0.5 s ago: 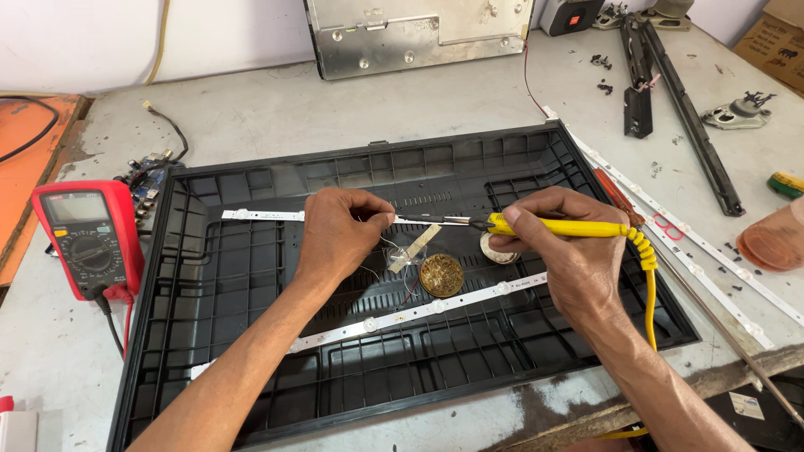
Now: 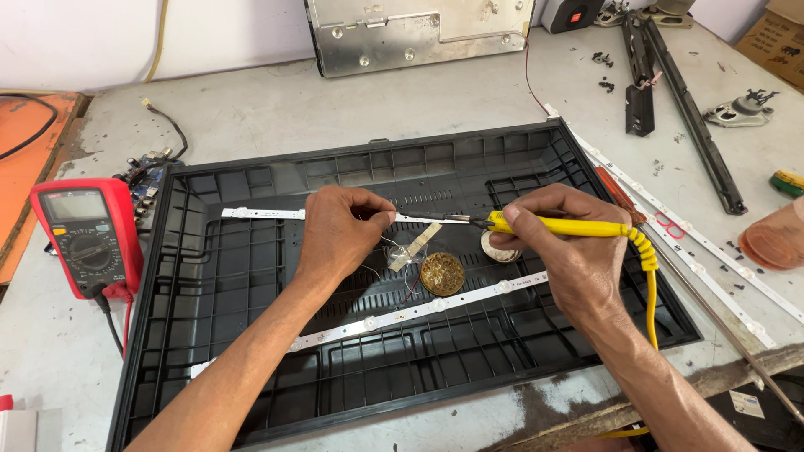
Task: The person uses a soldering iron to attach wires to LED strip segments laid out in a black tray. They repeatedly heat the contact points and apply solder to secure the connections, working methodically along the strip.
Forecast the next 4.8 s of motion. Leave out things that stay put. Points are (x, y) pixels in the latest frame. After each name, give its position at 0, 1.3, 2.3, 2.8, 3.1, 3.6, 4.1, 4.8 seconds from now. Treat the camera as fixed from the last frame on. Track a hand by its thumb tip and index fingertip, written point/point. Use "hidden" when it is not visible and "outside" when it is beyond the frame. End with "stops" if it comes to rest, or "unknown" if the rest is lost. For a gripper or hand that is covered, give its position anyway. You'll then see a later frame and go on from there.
yellow soldering iron: (528, 226) (463, 202) (476, 197) (459, 207) (463, 214) (458, 211) (452, 218) (461, 212)
thin silver solder wire: (391, 249) (416, 254) stops
left hand: (389, 214)/(392, 213) (420, 245)/(423, 236) (429, 240)/(423, 237) (433, 249)/(427, 244) (433, 251)/(429, 247) (431, 242)/(428, 238) (434, 252)/(431, 247) (435, 245)/(431, 241)
right hand: (514, 209)/(511, 208) (431, 255)/(447, 209) (447, 245)/(458, 201) (439, 246)/(444, 215) (454, 231)/(449, 217) (441, 252)/(449, 221) (441, 251)/(441, 226) (440, 250)/(450, 224)

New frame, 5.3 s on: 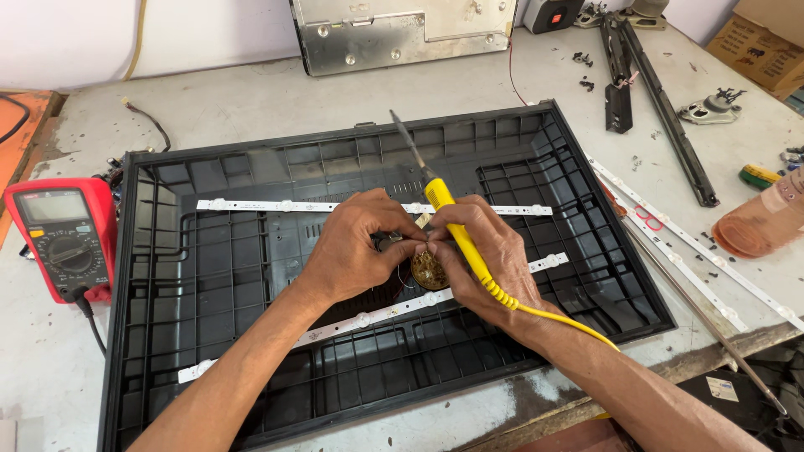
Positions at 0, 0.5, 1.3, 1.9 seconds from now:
yellow soldering iron: (448, 211) (468, 204) (460, 208) (452, 212)
left hand: (425, 252)/(420, 246) (420, 233)/(417, 230) (422, 247)/(419, 241) (427, 254)/(420, 245)
right hand: (435, 239)/(439, 218) (443, 239)/(442, 224) (438, 241)/(441, 233) (437, 247)/(438, 242)

